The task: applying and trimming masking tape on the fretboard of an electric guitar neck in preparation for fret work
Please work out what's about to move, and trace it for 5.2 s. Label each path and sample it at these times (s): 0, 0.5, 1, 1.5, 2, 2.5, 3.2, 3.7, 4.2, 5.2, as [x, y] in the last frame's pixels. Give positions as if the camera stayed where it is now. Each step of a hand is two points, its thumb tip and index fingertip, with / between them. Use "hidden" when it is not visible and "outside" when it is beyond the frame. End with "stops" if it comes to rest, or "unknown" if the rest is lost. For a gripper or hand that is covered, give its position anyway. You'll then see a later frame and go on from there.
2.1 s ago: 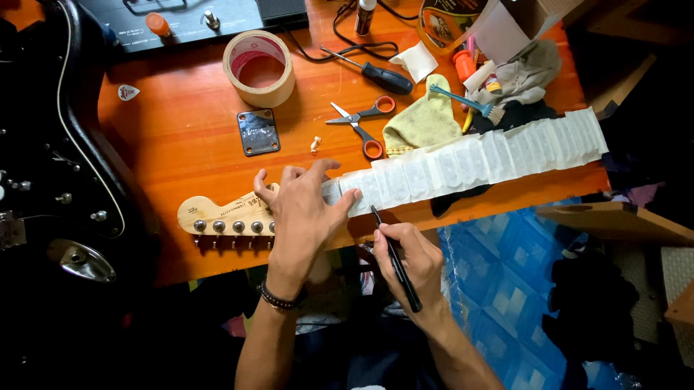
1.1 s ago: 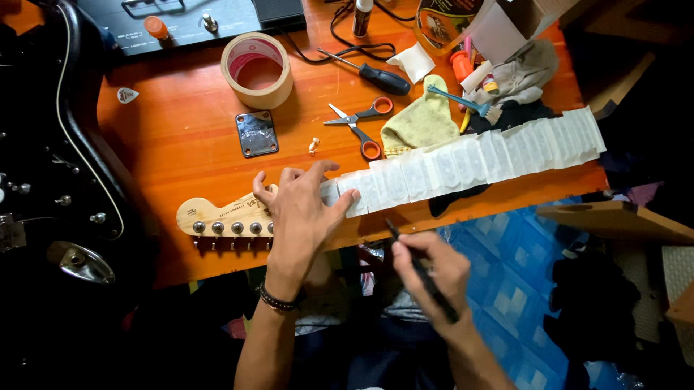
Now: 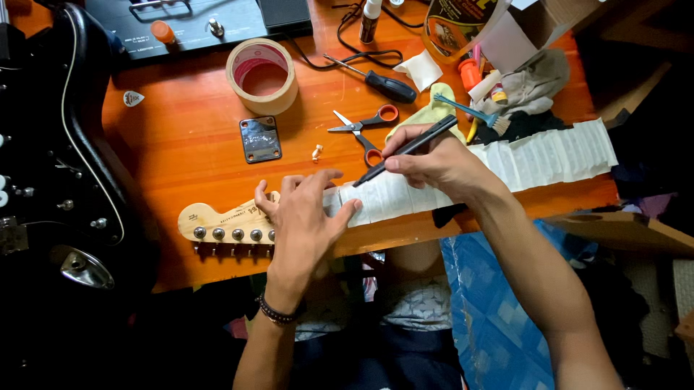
black pen-style craft knife: [406, 151] [412, 143] [397, 147] [380, 143] [375, 140] [367, 135] [362, 129] [378, 104] [424, 171] [383, 169]
left hand: [354, 204]/[341, 174] [353, 204]/[340, 175] [354, 205]/[340, 178] [355, 204]/[339, 178] [353, 203]/[339, 177] [354, 205]/[339, 177] [353, 205]/[339, 175] [354, 204]/[341, 176] [352, 186]/[354, 184] [355, 185]/[355, 189]
right hand: [383, 165]/[383, 155] [390, 157]/[391, 136] [381, 155]/[381, 150] [364, 159]/[364, 152] [360, 158]/[359, 151] [355, 152]/[352, 145] [353, 143]/[350, 138] [364, 118]/[362, 111] [395, 167]/[391, 157] [370, 181]/[365, 175]

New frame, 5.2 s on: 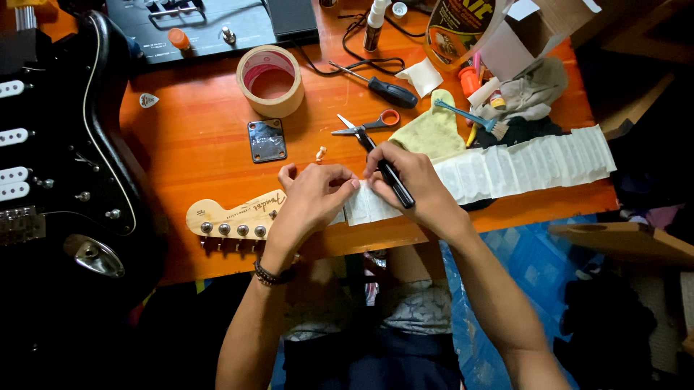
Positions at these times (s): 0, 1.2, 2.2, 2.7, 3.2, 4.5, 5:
black pen-style craft knife: [384, 168] [383, 176] [390, 216] [396, 244] [416, 291] [448, 309] [443, 311]
thin sliver of masking tape: hidden hidden hidden [375, 231] [385, 293] [417, 299] [410, 303]
left hand: [357, 184]/[357, 189] [357, 184]/[358, 186] [357, 184]/[358, 186] [359, 188]/[360, 188] [354, 187]/[361, 175] [371, 222]/[339, 201] [360, 230]/[344, 204]
right hand: [371, 180]/[366, 173] [369, 188]/[367, 180] [379, 218]/[378, 225] [384, 247]/[381, 255] [398, 288]/[398, 294] [427, 303]/[437, 303] [422, 304]/[431, 305]

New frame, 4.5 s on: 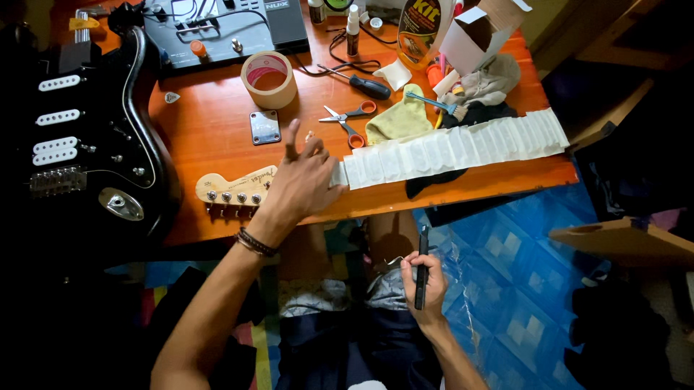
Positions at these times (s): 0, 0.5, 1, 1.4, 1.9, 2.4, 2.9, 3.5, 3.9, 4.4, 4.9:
black pen-style craft knife: [422, 268] [418, 271] [417, 265] [406, 261] stops
thin sliver of masking tape: [395, 260] [388, 265] [389, 259] [379, 257] hidden hidden hidden hidden hidden hidden hidden
left hand: [349, 186]/[323, 169] [342, 196]/[328, 174] [337, 193]/[323, 163] [329, 201]/[314, 164] [325, 191]/[309, 173] [328, 193]/[321, 168] [331, 189]/[316, 172] [330, 188]/[322, 163] [331, 184]/[316, 167] [328, 186]/[323, 168] [308, 164]/[307, 177]
right hand: [404, 264]/[412, 263] [399, 266]/[407, 265] [400, 260]/[408, 261] [390, 258]/[396, 258] stops

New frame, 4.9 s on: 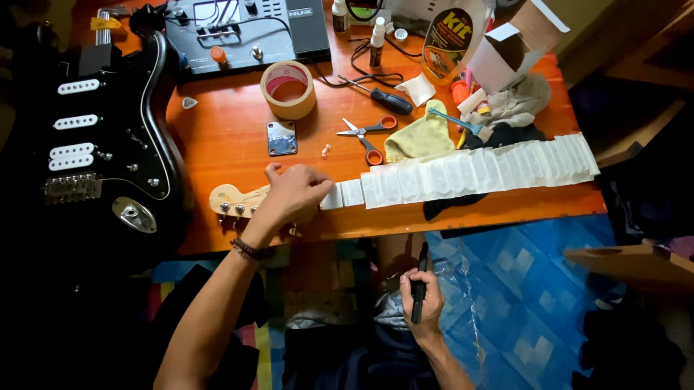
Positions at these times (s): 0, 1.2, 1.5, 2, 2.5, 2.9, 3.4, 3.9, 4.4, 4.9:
black pen-style craft knife: [420, 283] [420, 283] [421, 283] [450, 282] [455, 268] [462, 271] [464, 269] [449, 244] [423, 196] [406, 199]
left hand: [324, 181]/[322, 194] [329, 178]/[309, 186] [350, 197]/[328, 195] [403, 270]/[406, 241] [346, 203]/[352, 196] [335, 142]/[340, 135] [328, 150]/[331, 145] [378, 187]/[366, 187] [374, 181]/[365, 183] [374, 179]/[363, 185]
right hand: [404, 278]/[411, 278] [405, 279]/[412, 279] [405, 279]/[413, 279] [423, 274]/[440, 281] [429, 258]/[443, 262] [440, 262]/[450, 258] [445, 258]/[450, 254] [431, 230]/[433, 212] [404, 182]/[407, 175] [391, 183]/[389, 180]

